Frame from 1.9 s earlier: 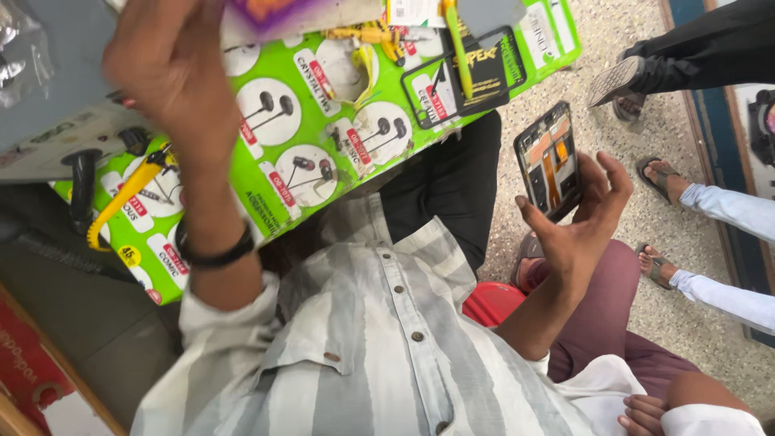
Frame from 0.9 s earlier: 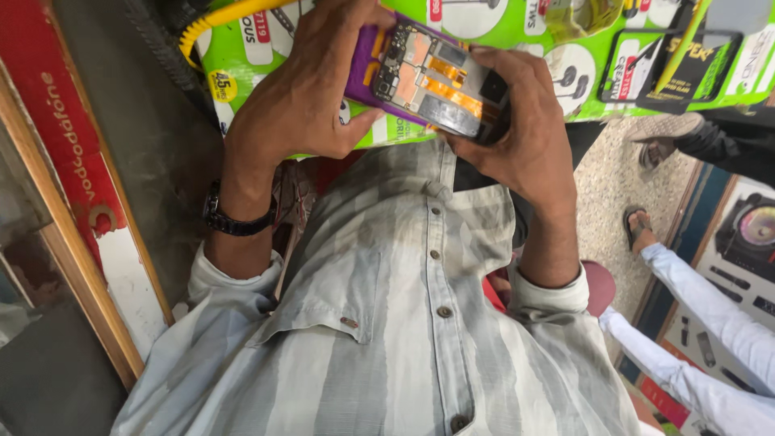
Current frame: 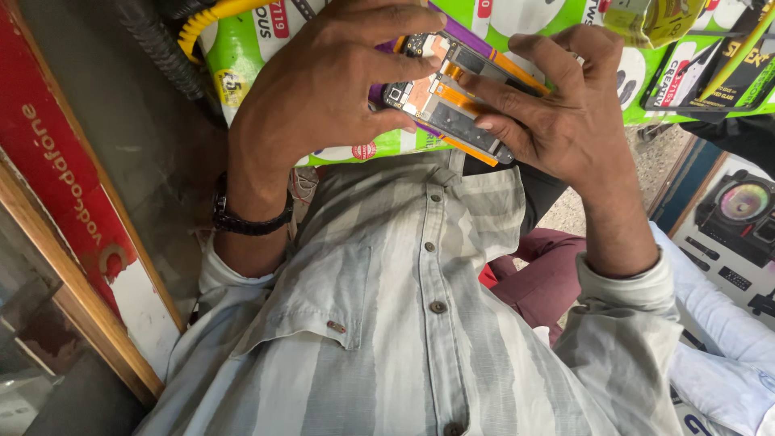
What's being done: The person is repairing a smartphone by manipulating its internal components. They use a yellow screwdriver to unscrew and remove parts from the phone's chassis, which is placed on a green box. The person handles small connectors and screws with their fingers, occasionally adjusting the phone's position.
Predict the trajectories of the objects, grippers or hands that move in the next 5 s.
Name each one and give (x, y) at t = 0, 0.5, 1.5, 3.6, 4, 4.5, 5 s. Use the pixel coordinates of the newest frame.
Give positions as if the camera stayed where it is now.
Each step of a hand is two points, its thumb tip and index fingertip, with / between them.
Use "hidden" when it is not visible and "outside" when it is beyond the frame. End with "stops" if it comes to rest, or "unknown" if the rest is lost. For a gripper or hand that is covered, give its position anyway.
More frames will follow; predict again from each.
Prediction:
opened smartphone chassis: (454, 97) (450, 102) (490, 90) (520, 86) (523, 87) (533, 92) (522, 96)
purple and orange flat box: (442, 87) (443, 88) (467, 70) (548, 60) stops
white and yellow phone battery: hidden hidden hidden outside outside (618, 114) (543, 108)
left hand: (406, 131)/(423, 76) (411, 137)/(424, 76) (425, 123)/(457, 61) (462, 133)/(478, 68) (457, 130)/(483, 64) (464, 128)/(498, 68) (466, 134)/(490, 81)
right hand: (478, 123)/(475, 85) (477, 112)/(468, 83) (486, 148)/(568, 67) outside outside (648, 131)/(687, 86) (559, 124)/(606, 88)

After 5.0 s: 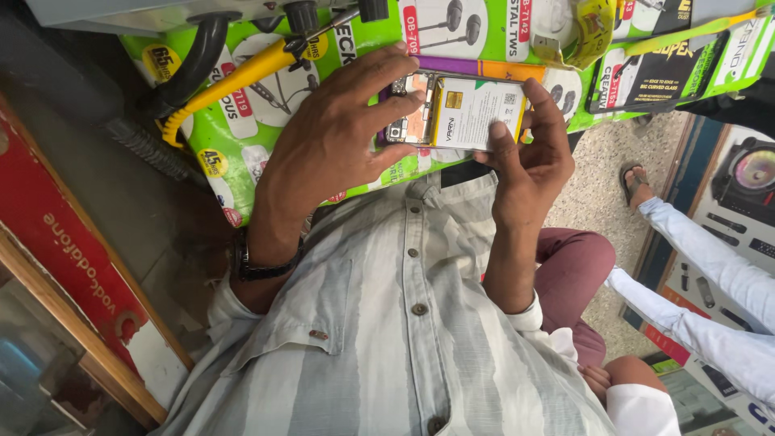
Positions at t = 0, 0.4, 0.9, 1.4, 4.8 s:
white and yellow phone battery: (480, 114) (475, 113) (472, 110) (473, 111) (496, 158)
right hand: (496, 126)/(532, 87) (486, 124)/(526, 91) (471, 118)/(504, 97) (460, 122)/(462, 103) (429, 70)/(437, 50)

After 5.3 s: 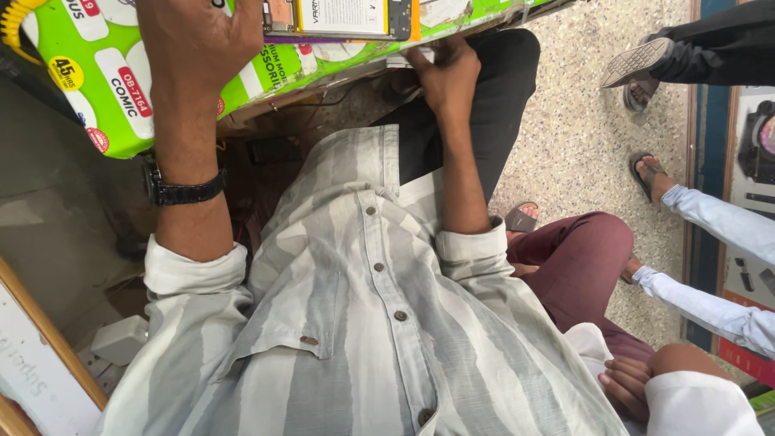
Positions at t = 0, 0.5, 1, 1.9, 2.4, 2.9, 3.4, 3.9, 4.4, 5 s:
silver and black motherboard cover plate: (412, 58) (446, 85) (479, 122) (492, 148) (425, 121) (349, 125) (368, 138) stops
right hand: (408, 46)/(422, 29) (449, 93)/(471, 58) (516, 129)/(495, 99) (545, 148)/(498, 118) (441, 137)/(444, 115) (404, 131)/(408, 127) (387, 143)/(391, 132) (383, 143)/(395, 143) (410, 142)/(409, 146) (383, 148)/(386, 136)

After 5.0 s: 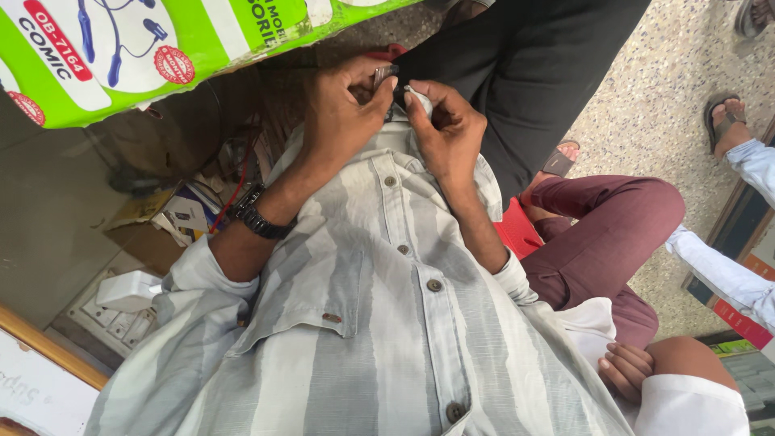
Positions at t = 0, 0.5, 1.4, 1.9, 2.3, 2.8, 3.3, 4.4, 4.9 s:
silver and black motherboard cover plate: (387, 82) (387, 87) (385, 91) (382, 93) (383, 97) (422, 129) (444, 153) outside outside
left hand: (393, 80)/(392, 64) (392, 80)/(391, 69) (387, 83)/(386, 74) (385, 83)/(384, 76) (390, 83)/(390, 75) (431, 114)/(425, 75) (442, 143)/(437, 107) (257, 3)/outside outside
right hand: (409, 97)/(415, 83) (404, 99)/(407, 88) (405, 101)/(410, 91) (402, 101)/(406, 87) (418, 92)/(421, 81) (465, 157)/(474, 120) (462, 224)/(468, 110) (296, 4)/outside outside

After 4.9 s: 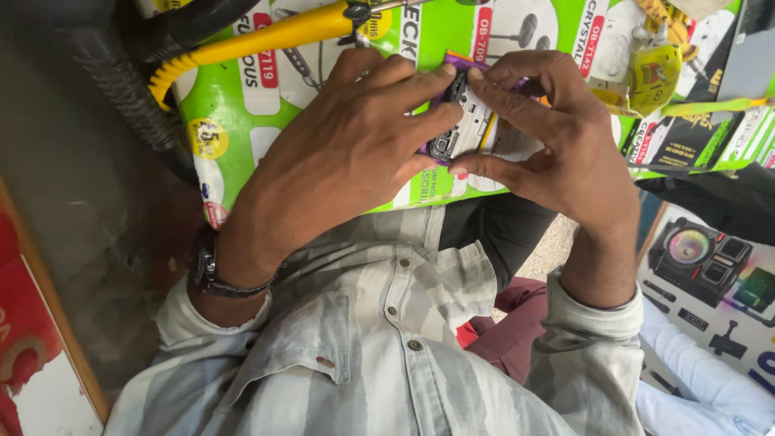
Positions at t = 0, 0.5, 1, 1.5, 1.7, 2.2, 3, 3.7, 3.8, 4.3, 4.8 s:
opened smartphone chassis: (503, 131) (498, 129) (487, 158) (449, 163) (465, 173) (458, 162) (489, 150) (491, 169) (491, 169) (484, 172) (479, 172)
silver and black motherboard cover plate: (461, 119) (458, 119) (473, 125) (437, 147) (429, 145) (418, 137) (446, 141) (464, 127) (461, 126) (465, 137) (453, 140)
left hand: (430, 171)/(452, 109) (432, 171)/(446, 112) (430, 161)/(445, 148) (407, 155)/(425, 149) (400, 150)/(422, 146) (398, 159)/(419, 147) (415, 180)/(454, 95) (424, 163)/(444, 146) (427, 164)/(443, 150) (414, 175)/(465, 109) (414, 176)/(465, 107)
right hand: (454, 174)/(472, 78) (458, 167)/(465, 101) (468, 142)/(477, 114) (448, 141)/(463, 102) (430, 161)/(444, 108) (420, 148)/(436, 93) (456, 179)/(475, 91) (486, 153)/(502, 92) (489, 136)/(498, 92) (486, 137)/(503, 111) (473, 137)/(482, 108)

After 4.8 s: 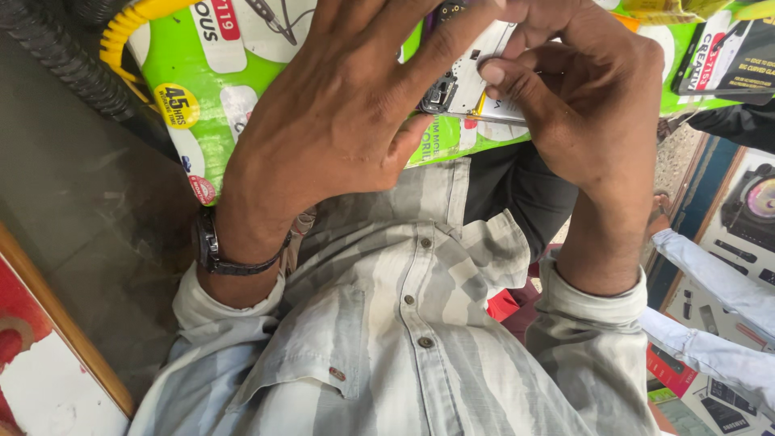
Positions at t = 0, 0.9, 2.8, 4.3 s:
opened smartphone chassis: (499, 105) (495, 84) (510, 79) (512, 52)
silver and black motherboard cover plate: (466, 67) (463, 57) (449, 65) (443, 29)
left hand: (420, 118)/(479, 10) (416, 109)/(453, 70) (439, 129)/(425, 84) (427, 99)/(438, 41)
right hand: (490, 63)/(502, 23) (487, 86)/(499, 36) outside outside

